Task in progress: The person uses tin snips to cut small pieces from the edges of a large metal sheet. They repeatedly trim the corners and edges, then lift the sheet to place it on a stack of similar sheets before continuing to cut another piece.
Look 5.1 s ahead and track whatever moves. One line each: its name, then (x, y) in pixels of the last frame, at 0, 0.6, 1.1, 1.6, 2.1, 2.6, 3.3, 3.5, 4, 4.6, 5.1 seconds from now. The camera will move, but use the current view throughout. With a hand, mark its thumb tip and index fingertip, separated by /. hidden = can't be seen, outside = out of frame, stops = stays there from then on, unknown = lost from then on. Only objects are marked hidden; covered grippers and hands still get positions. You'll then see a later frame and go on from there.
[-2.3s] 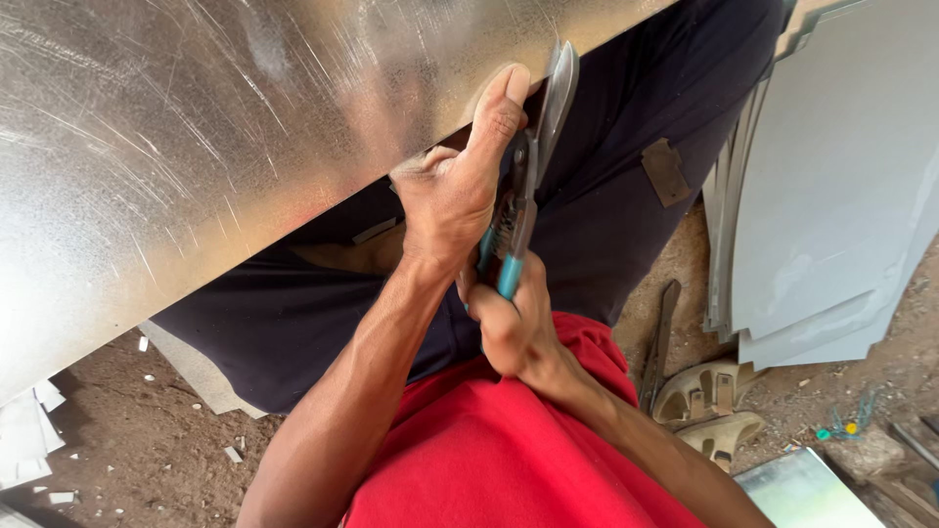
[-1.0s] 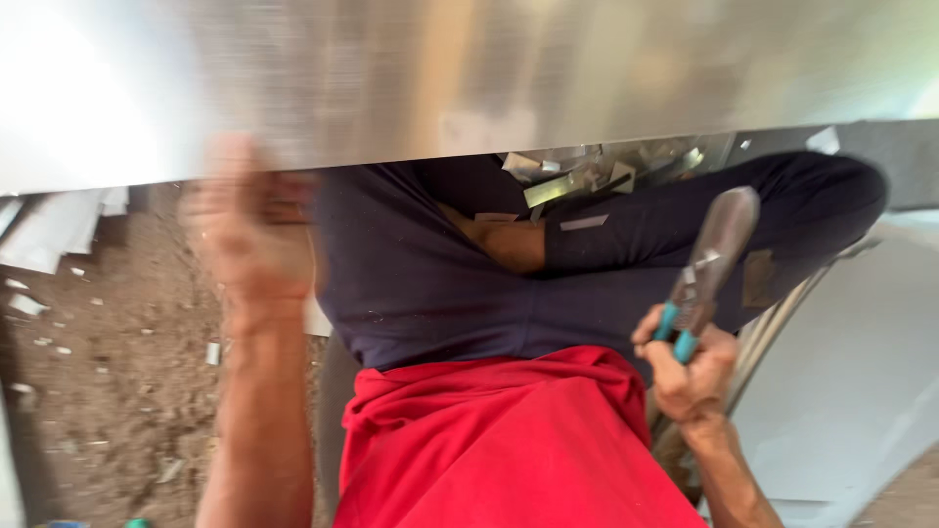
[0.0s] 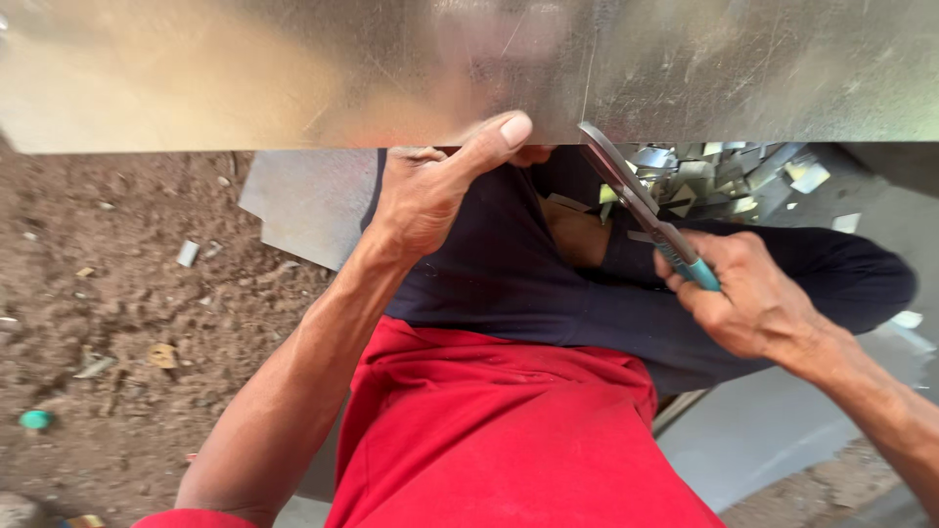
teal-handled tin snips: (648, 217) (699, 239) (753, 260) (689, 382) stops
large scratched metal sheet: (469, 70) (478, 59) (460, 35) (522, 49) (493, 66) (732, 137) (713, 109) (714, 97) (710, 120) (699, 112) (682, 112)
small brown metal marking gauge: (814, 341) (814, 341) (814, 341) (814, 341) (808, 340) (897, 257) (889, 244) (887, 241) (893, 238) (900, 236) (804, 289)
left hand: (508, 134)/(524, 123) (714, 182)/(723, 153) (769, 129)/(749, 108) (654, 321)/(653, 253) (410, 240)/(396, 238) (750, 285)/(725, 295) (741, 287)/(717, 282) (723, 251)/(705, 259) (739, 267)/(709, 276) (722, 268)/(689, 293) (717, 257)/(691, 283)
right hand: (683, 289)/(674, 277) (621, 337)/(616, 331) (745, 327)/(752, 318) (754, 397)/(773, 408) (808, 355)/(849, 359) (926, 309)/outside (864, 386)/(855, 359) (903, 332)/(918, 305) (847, 406)/(837, 374) (931, 286)/outside (890, 296)/(885, 278)

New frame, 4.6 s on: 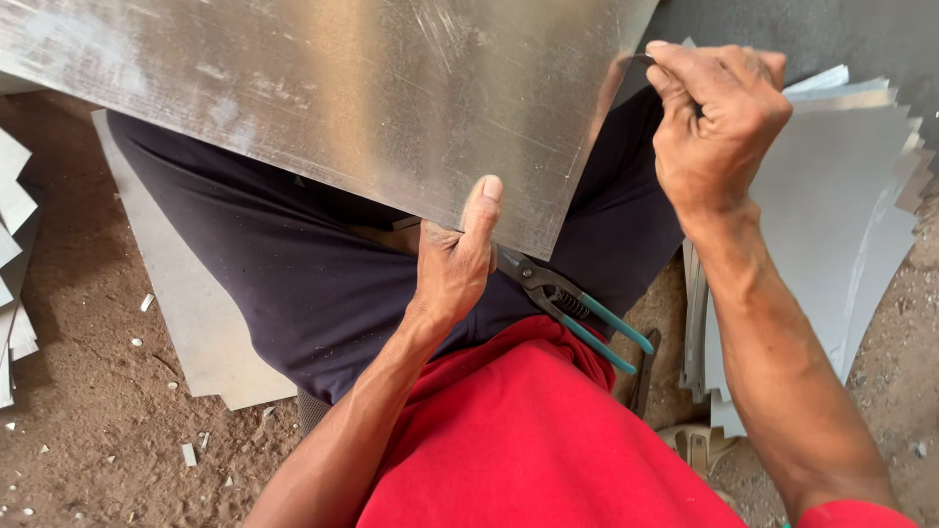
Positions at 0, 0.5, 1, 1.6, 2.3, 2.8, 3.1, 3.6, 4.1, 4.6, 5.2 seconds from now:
teal-handled tin snips: (560, 298) (560, 298) (573, 301) (690, 282) (678, 239) (590, 273) (466, 222) (451, 214) (393, 208) (415, 206) (549, 209)
large scratched metal sheet: (367, 95) (361, 104) (380, 105) (524, 71) (558, 83) (404, 93) (314, 79) (275, 77) (243, 73) (225, 72) (225, 72)
small brown metal marking gauge: (646, 59) (624, 152) (610, 214) stops
small rectangular metal offcut: hidden hidden hidden hidden hidden hidden hidden hidden (292, 204) (246, 206) hidden
left hand: (494, 187)/(496, 223) (487, 181)/(495, 213) (390, 169)/(396, 181) (669, 149)/(657, 154) (680, 158)/(670, 156) (294, 140)/(306, 151) (334, 226)/(345, 222) (309, 219)/(323, 223) (310, 237)/(315, 239) (248, 222)/(213, 206) (330, 231)/(256, 187)
right hand: (656, 85)/(662, 72) (598, 121)/(583, 111) (627, 364)/(641, 315) (687, 360)/(660, 329) (667, 316)/(646, 311) (619, 323)/(597, 305) (539, 288)/(486, 258) (502, 264)/(491, 262) (451, 263)/(440, 252) (473, 259)/(467, 253) (572, 251)/(561, 253)

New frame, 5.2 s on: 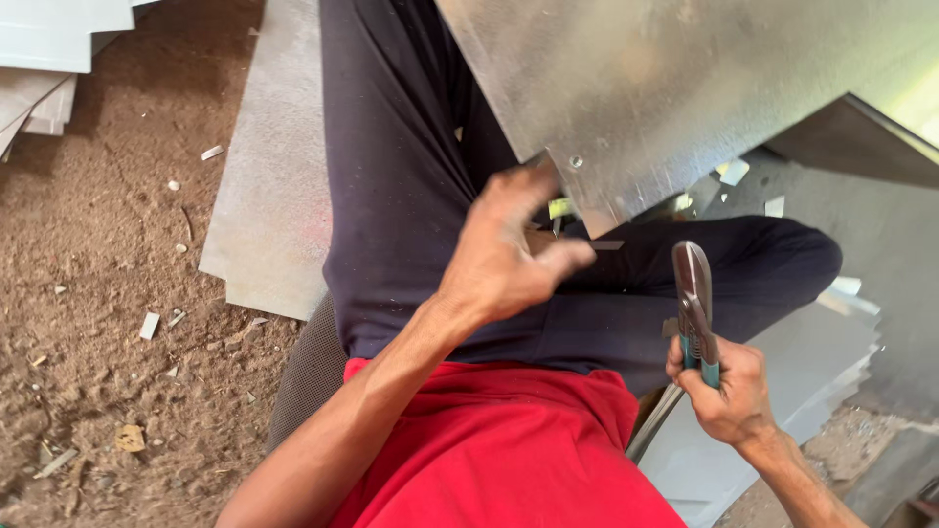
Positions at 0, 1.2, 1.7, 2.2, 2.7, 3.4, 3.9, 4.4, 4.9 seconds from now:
teal-handled tin snips: (695, 320) (580, 236) (572, 200) (676, 273) (672, 334) (686, 313) (601, 259) (576, 182) (516, 203)
large scratched metal sheet: (660, 81) (527, 112) (487, 99) (603, 102) (740, 169) (706, 163) (475, 77) (468, 43) (459, 44)
left hand: (580, 242)/(549, 165) (422, 212)/(427, 184) (401, 188)/(405, 166) (581, 185)/(578, 185) (749, 270)/(739, 266) (730, 272)/(724, 266) (446, 164)/(449, 147) (429, 130)/(443, 119) (446, 112)/(451, 100)
right hand: (690, 363)/(679, 359) (626, 327)/(582, 285) (615, 259)/(600, 245) (688, 361)/(627, 320) (628, 393)/(628, 334) (641, 343)/(626, 330) (622, 342)/(589, 309) (625, 252)/(601, 235) (513, 305)/(491, 266)

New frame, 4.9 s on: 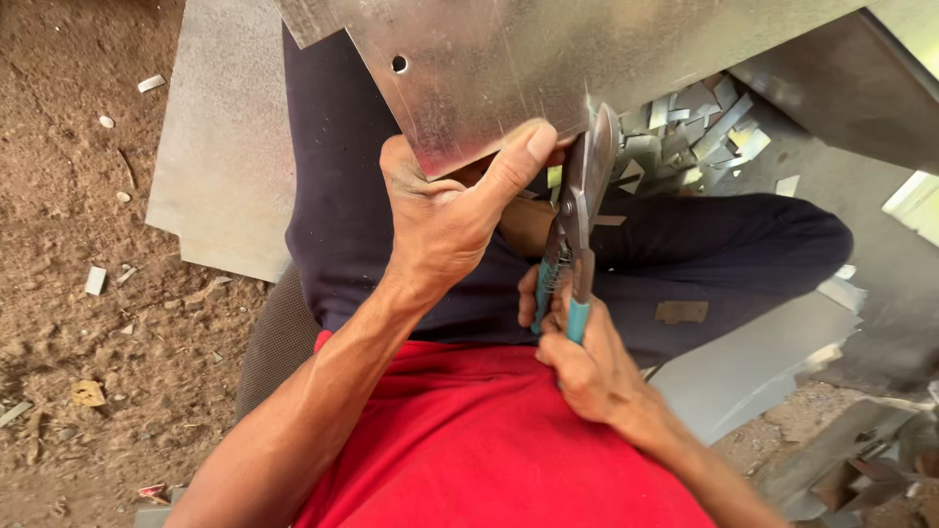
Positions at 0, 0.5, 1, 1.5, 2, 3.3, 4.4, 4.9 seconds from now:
teal-handled tin snips: (574, 227) (644, 189) (656, 191) (557, 216) (571, 225) hidden hidden hidden
large scratched metal sheet: (572, 62) (579, 54) (595, 71) (545, 77) (644, 82) (911, 10) hidden hidden
left hand: (537, 140)/(541, 122) (536, 130)/(542, 122) (537, 138)/(544, 126) (538, 136)/(538, 124) (521, 145)/(518, 127) (654, 225)/(630, 227) unknown
right hand: (558, 342)/(535, 291) (636, 268)/(617, 241) (681, 266)/(661, 249) (555, 310)/(540, 292) (580, 323)/(562, 292) (768, 314)/(750, 312) outside outside

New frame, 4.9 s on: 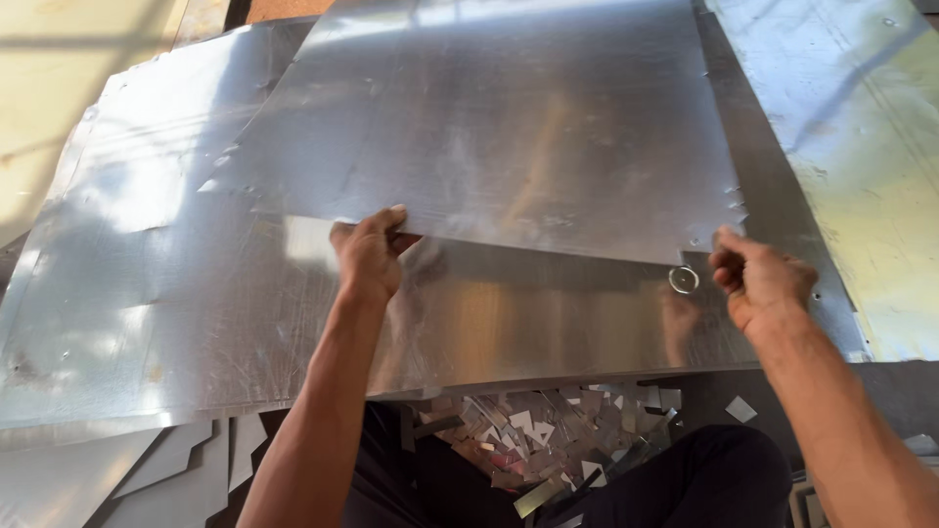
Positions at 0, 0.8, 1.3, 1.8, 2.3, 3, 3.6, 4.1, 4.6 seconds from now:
large scratched metal sheet: (499, 125) (769, 45) (576, 56) outside outside stops
large metal sheet with white smudges: (851, 147) (851, 147) (851, 147) (851, 147) (851, 147) (851, 147) outside hidden outside
left hand: (403, 201)/(397, 205) outside/(434, 0) (427, 71)/(414, 87) outside (576, 104)/(547, 40) (707, 317)/(702, 272) (701, 327)/(700, 281) (805, 273)/(751, 255) (839, 389)/(816, 389)
right hand: (732, 228)/(740, 235) (862, 100)/(866, 111) (792, 95)/(796, 102) outside/(701, 20) (608, 119)/(625, 80) (905, 389)/(893, 389) (899, 336)/(886, 335) outside outside

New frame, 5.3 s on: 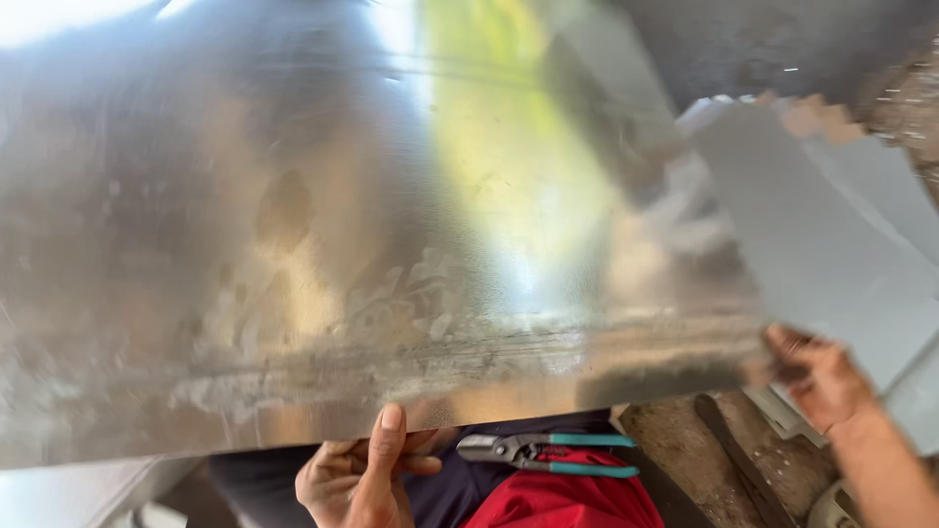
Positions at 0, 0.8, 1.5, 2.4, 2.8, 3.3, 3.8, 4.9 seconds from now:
teal-handled tin snips: (543, 453) (543, 453) (543, 453) (543, 453) (543, 453) (540, 456) outside (473, 418)
large metal sheet with white smudges: (367, 227) (338, 341) (363, 337) (371, 340) (354, 354) (380, 380) (326, 497) (330, 429)
small brown metal marking gauge: (536, 357) (570, 359) (585, 249) (580, 279) (579, 291) hidden hidden hidden
left hand: (386, 412)/(390, 409) (477, 385)/(450, 337) (473, 314)/(500, 249) (484, 314)/(502, 248) (501, 326)/(507, 268) (418, 413)/(432, 396) outside/(383, 497) (429, 393)/(438, 373)
right hand: (775, 334)/(766, 329) (578, 366)/(562, 344) (549, 273)/(549, 257) (518, 306)/(520, 290) (581, 311)/(576, 283) (655, 421)/(626, 396) (560, 425)/(529, 419) (579, 477)/(541, 450)

